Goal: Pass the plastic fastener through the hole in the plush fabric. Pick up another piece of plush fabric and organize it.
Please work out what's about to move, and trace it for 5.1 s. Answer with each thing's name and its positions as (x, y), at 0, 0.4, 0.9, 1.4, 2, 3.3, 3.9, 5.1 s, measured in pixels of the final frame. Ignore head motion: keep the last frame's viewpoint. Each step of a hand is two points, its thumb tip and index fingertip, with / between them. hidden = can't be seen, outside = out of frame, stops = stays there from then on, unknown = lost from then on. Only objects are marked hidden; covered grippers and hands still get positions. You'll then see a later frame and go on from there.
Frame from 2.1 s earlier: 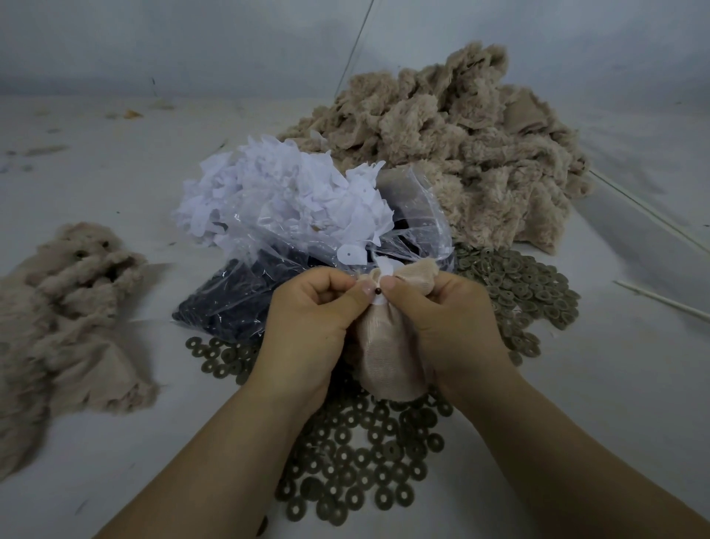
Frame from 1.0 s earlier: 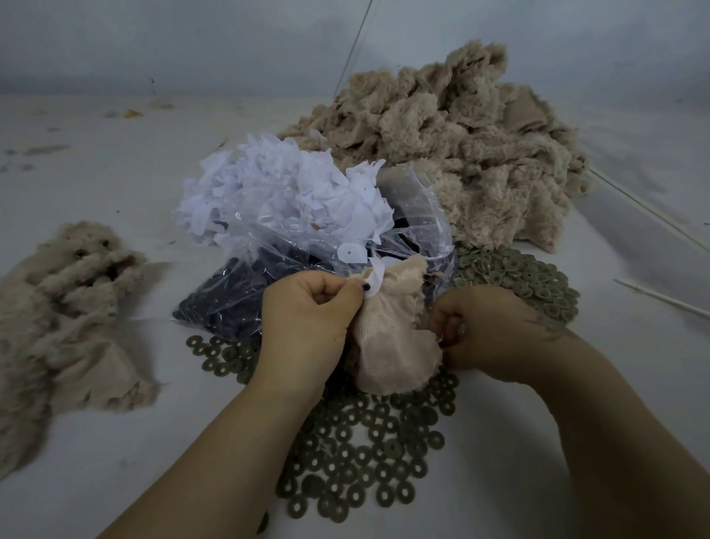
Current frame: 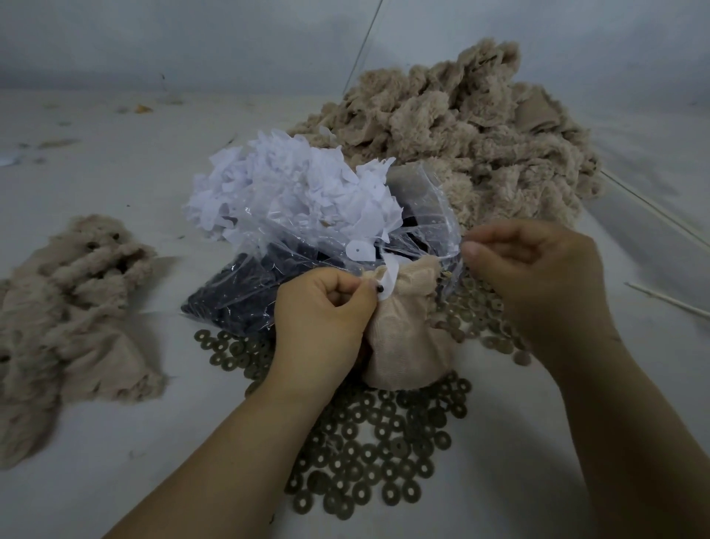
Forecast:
beige plush fabric piece with white tab: (406, 329) (408, 329) (410, 340) (397, 339) (397, 337) (393, 342) (397, 342) (407, 339)
olive plastic washer: (465, 249) (435, 277) (401, 284) (377, 282) hidden (385, 286) (384, 283) (397, 284)
left hand: (372, 280)/(375, 293) (367, 279)/(371, 291) (375, 279)/(377, 294) (371, 277)/(376, 289) (383, 283)/(394, 276) (383, 284)/(391, 277) (381, 280)/(391, 275) (396, 286)/(391, 280)
right hand: (461, 248)/(466, 237) (434, 276)/(432, 288) (400, 289)/(401, 279) (383, 284)/(377, 271) (389, 285)/(383, 259) (389, 292)/(378, 259) (386, 285)/(374, 265) (407, 270)/(392, 276)

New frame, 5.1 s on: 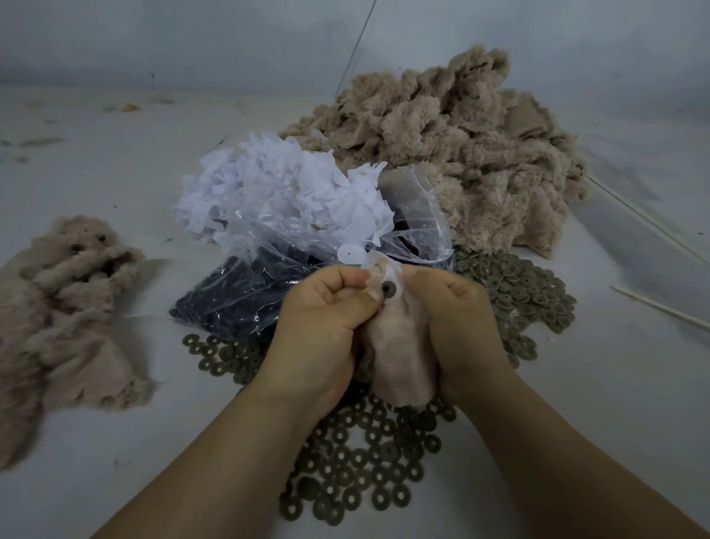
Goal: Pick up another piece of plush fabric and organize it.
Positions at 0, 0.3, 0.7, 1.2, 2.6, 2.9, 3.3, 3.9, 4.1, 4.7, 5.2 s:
beige plush fabric piece with white tab: (398, 342) (389, 323) (391, 292) (168, 431) (137, 424) stops
beige furry plush fabric piece: hidden hidden hidden hidden (503, 201) (465, 207) (402, 273) (401, 322) (402, 321) (418, 321) (399, 314)
olive plastic washer: (388, 289) (371, 271) hidden hidden hidden hidden hidden hidden hidden hidden hidden
left hand: (387, 291)/(382, 285) (361, 263)/(362, 252) (406, 296)/(430, 246) (231, 332)/(265, 343) (416, 268)/(427, 248) (429, 245)/(439, 217) (396, 291)/(411, 249) (358, 267)/(362, 261) (345, 271)/(358, 263) (417, 295)/(403, 259) (395, 280)/(366, 298)
right hand: (398, 274)/(383, 281) (409, 268)/(406, 242) (396, 294)/(403, 267) (354, 321)/(342, 302) (489, 213)/(501, 195) (471, 208)/(494, 181) (437, 220)/(416, 280) (408, 280)/(387, 275) (438, 290)/(410, 277) (425, 261)/(387, 273) (395, 292)/(357, 280)

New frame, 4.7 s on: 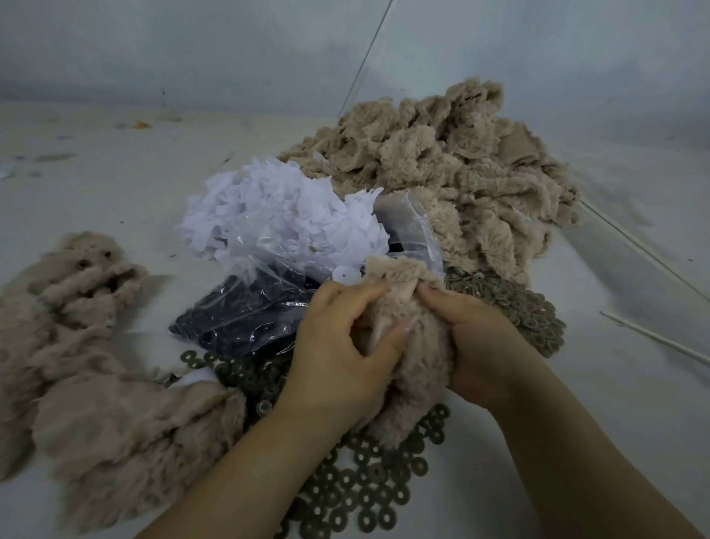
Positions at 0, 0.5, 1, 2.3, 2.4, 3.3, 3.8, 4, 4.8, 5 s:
beige furry plush fabric piece: (408, 345) (389, 338) (380, 337) (392, 330) (401, 327) (388, 336) (391, 338) (388, 342) (379, 339) (371, 333)
left hand: (407, 320)/(394, 285) (386, 306)/(358, 322) (338, 291)/(347, 308) (361, 300)/(372, 310) (375, 306)/(381, 317) (346, 289)/(359, 317) (365, 300)/(367, 330) (359, 299)/(359, 332) (345, 291)/(340, 329) (338, 284)/(335, 321)
right hand: (416, 286)/(380, 296) (386, 316)/(351, 304) (393, 291)/(358, 296) (392, 321)/(352, 309) (386, 303)/(353, 309) (379, 299)/(358, 293) (385, 302)/(350, 303) (378, 307)/(342, 306) (388, 294)/(341, 305) (358, 318)/(340, 308)

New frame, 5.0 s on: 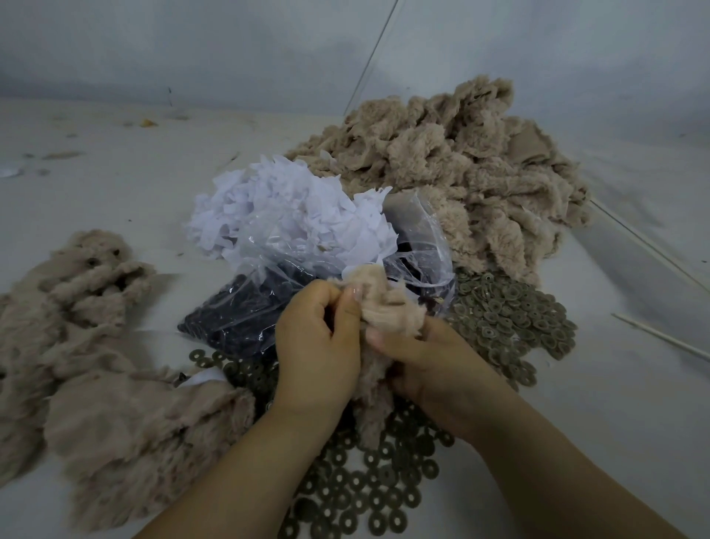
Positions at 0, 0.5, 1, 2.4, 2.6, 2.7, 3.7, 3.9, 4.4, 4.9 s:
beige furry plush fabric piece: (382, 333) (392, 325) (392, 326) (396, 346) (395, 347) (396, 347) (395, 348) (394, 348) (395, 348) (393, 335)
left hand: (348, 284)/(345, 321) (381, 306)/(367, 315) (405, 311)/(378, 319) (371, 314)/(380, 339) (368, 310)/(377, 339) (369, 309)/(380, 335) (371, 305)/(375, 332) (369, 308)/(372, 334) (376, 302)/(382, 330) (370, 301)/(372, 323)
right hand: (368, 318)/(350, 308) (392, 321)/(370, 308) (389, 307)/(372, 303) (393, 311)/(369, 304) (393, 314)/(368, 308) (391, 311)/(369, 308) (389, 305)/(361, 299) (387, 311)/(357, 304) (389, 306)/(356, 305) (438, 259)/(421, 257)

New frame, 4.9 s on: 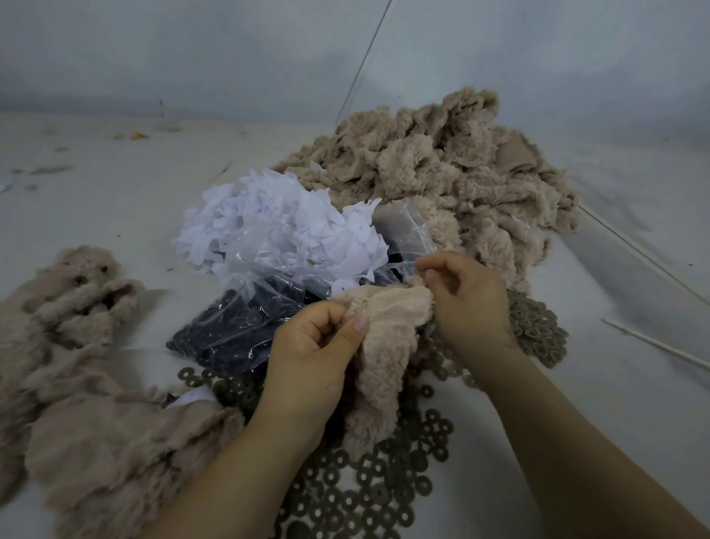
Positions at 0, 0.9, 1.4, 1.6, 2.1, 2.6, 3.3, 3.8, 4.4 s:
left hand: (360, 316)/(362, 339) (358, 315)/(360, 339) (362, 317)/(364, 338) (364, 318)/(365, 336) (366, 318)/(368, 335) (365, 317)/(364, 333) (366, 321)/(372, 339) (360, 323)/(366, 340) (370, 330)/(368, 348)
right hand: (428, 271)/(411, 269) (421, 271)/(417, 265) (388, 340)/(380, 342) (385, 322)/(366, 313) (382, 323)/(373, 301) (378, 331)/(372, 304) (384, 327)/(373, 316) stops

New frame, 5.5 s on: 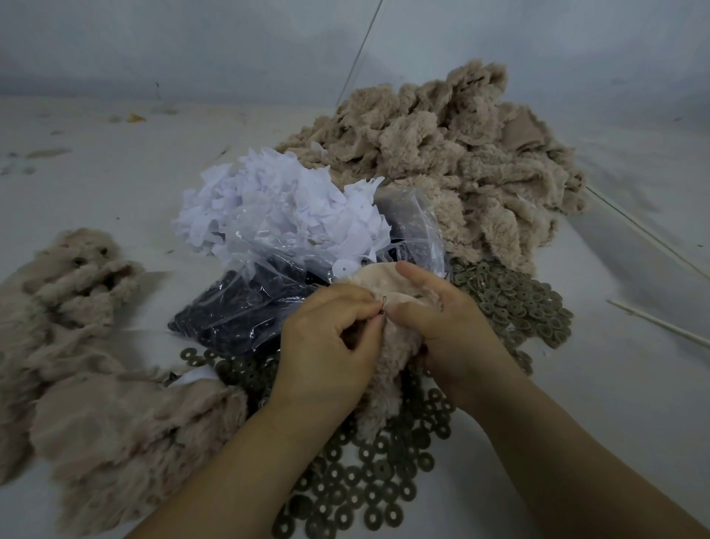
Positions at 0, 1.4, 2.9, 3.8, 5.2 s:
left hand: (374, 312)/(382, 302) (379, 321)/(379, 313) (386, 313)/(388, 292) (392, 316)/(384, 313) (394, 303)/(373, 329)
right hand: (382, 305)/(392, 262) (455, 284)/(453, 286) (394, 322)/(389, 286) (397, 316)/(391, 295) (405, 302)/(396, 284)

